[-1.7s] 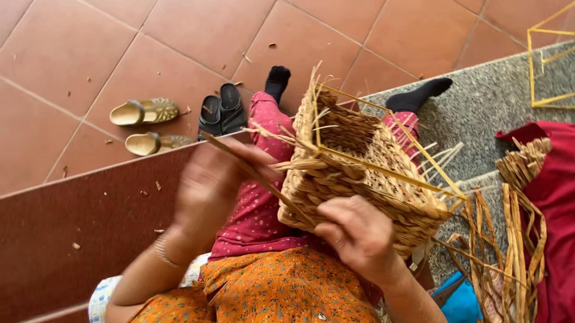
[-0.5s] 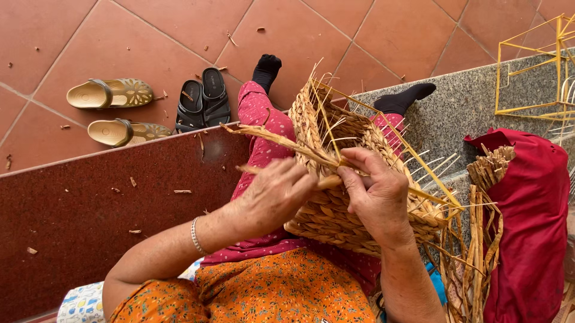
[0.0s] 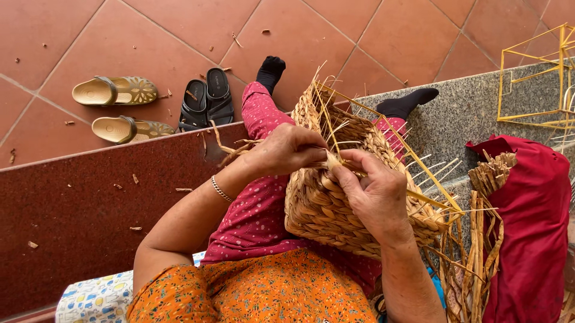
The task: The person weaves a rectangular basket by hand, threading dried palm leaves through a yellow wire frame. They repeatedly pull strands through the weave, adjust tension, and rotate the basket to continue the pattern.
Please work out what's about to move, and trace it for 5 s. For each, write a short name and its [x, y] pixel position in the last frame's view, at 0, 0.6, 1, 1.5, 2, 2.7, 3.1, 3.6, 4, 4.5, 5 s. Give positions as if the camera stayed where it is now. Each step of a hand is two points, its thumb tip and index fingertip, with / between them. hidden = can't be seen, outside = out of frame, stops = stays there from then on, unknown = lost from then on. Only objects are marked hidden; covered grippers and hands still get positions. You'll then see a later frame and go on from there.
woven basket with yellow wire frame: [361, 178] [361, 171] [330, 155] [333, 145] [345, 155] [349, 155] [346, 154] [341, 150] [333, 152] [346, 155] [339, 157]
dried palm leaf weaving strands: [301, 153] [341, 140] [357, 181] [355, 180] [374, 193] [374, 149] [379, 187] [384, 175] [354, 173] [373, 174] [352, 169]
left hand: [324, 156]/[326, 146] [237, 111]/[233, 103] [254, 128]/[231, 109] [315, 149]/[323, 120] [375, 159]/[392, 163] [394, 199]/[398, 195] [368, 179]/[379, 168] [374, 205]/[381, 183] [357, 181]/[358, 179] [361, 174]/[353, 166] [377, 203]/[398, 194]
right hand: [340, 167]/[342, 155] [442, 162]/[467, 171] [445, 178]/[454, 184] [424, 179]/[420, 170] [414, 188]/[419, 181] [417, 186]/[420, 183] [404, 192]/[411, 189] [410, 176]/[416, 172] [401, 196]/[406, 180] [398, 188]/[405, 183] [399, 187]/[405, 183]

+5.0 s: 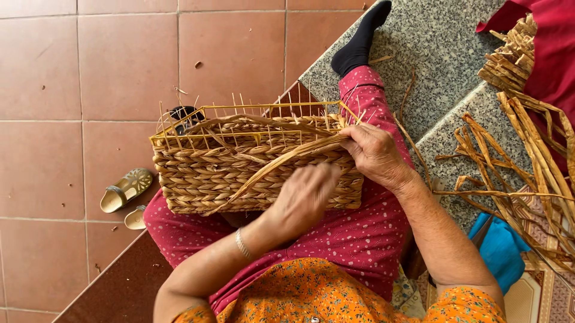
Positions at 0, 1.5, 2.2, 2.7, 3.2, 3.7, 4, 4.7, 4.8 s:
dried palm leaf weaving strands: [280, 161] [306, 165] [289, 167] [258, 158] [267, 160] [266, 168] [273, 166] [244, 160] [234, 166]
left hand: [319, 178]/[331, 157] [300, 172]/[300, 167] [282, 191]/[283, 170] [273, 149]/[286, 139] [311, 140]/[308, 136] [277, 149]/[279, 136] [270, 159]/[276, 143] [288, 150]/[285, 147] [280, 154]/[282, 144]
right hand: [340, 141]/[343, 133] [331, 135]/[338, 140] [333, 124]/[333, 121] [325, 145]/[320, 134] [328, 138]/[322, 130] [317, 143]/[317, 139] [317, 124]/[322, 120] [311, 143]/[302, 135] [306, 142]/[304, 135]

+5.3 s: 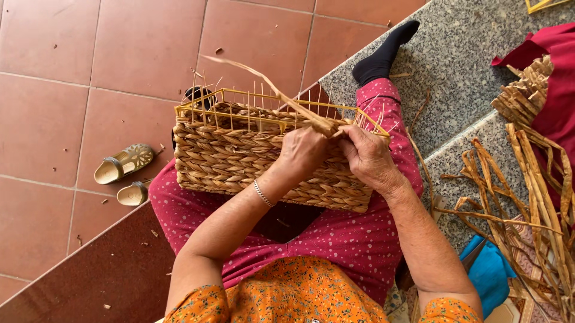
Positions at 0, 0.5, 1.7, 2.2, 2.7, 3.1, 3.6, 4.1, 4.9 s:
dried palm leaf weaving strands: [295, 106] [297, 132] [277, 147] [283, 151] [273, 138] [293, 161] [295, 169] [299, 165] [300, 165]
left hand: [321, 140]/[323, 132] [324, 159]/[326, 144] [237, 170]/[233, 150] [266, 149]/[272, 143] [306, 133]/[306, 122] [313, 163]/[314, 156] [269, 147]/[274, 140] [305, 149]/[307, 133] [305, 141]/[308, 127]
right hand: [341, 140]/[339, 129] [327, 142]/[326, 136] [326, 128]/[332, 121] [319, 150]/[314, 134] [320, 139]/[321, 133] [315, 137]/[314, 129] [310, 138]/[316, 139] [315, 142]/[319, 121] [315, 140]/[315, 134]

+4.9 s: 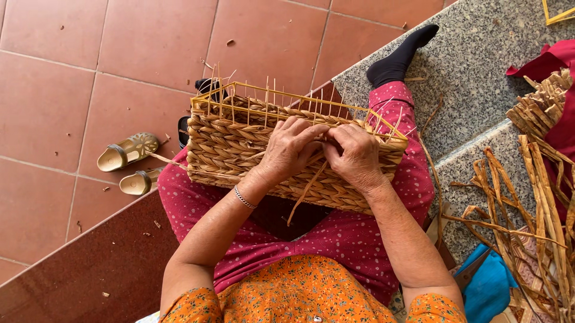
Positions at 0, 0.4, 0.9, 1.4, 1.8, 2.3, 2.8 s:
dried palm leaf weaving strands: [307, 163] [307, 164] [305, 165] [288, 159] stops
left hand: [319, 141]/[323, 127] [323, 140]/[322, 133] [304, 155]/[305, 149] [217, 126]/[198, 112] [200, 156]/[200, 156] [210, 163]/[200, 159] [210, 167]/[193, 154]
right hand: [328, 140]/[329, 135] [332, 140]/[332, 137] [329, 133]/[333, 136] [393, 154]/[412, 139] [388, 157]/[402, 135] [417, 161]/[424, 153] [499, 189]/[504, 191]

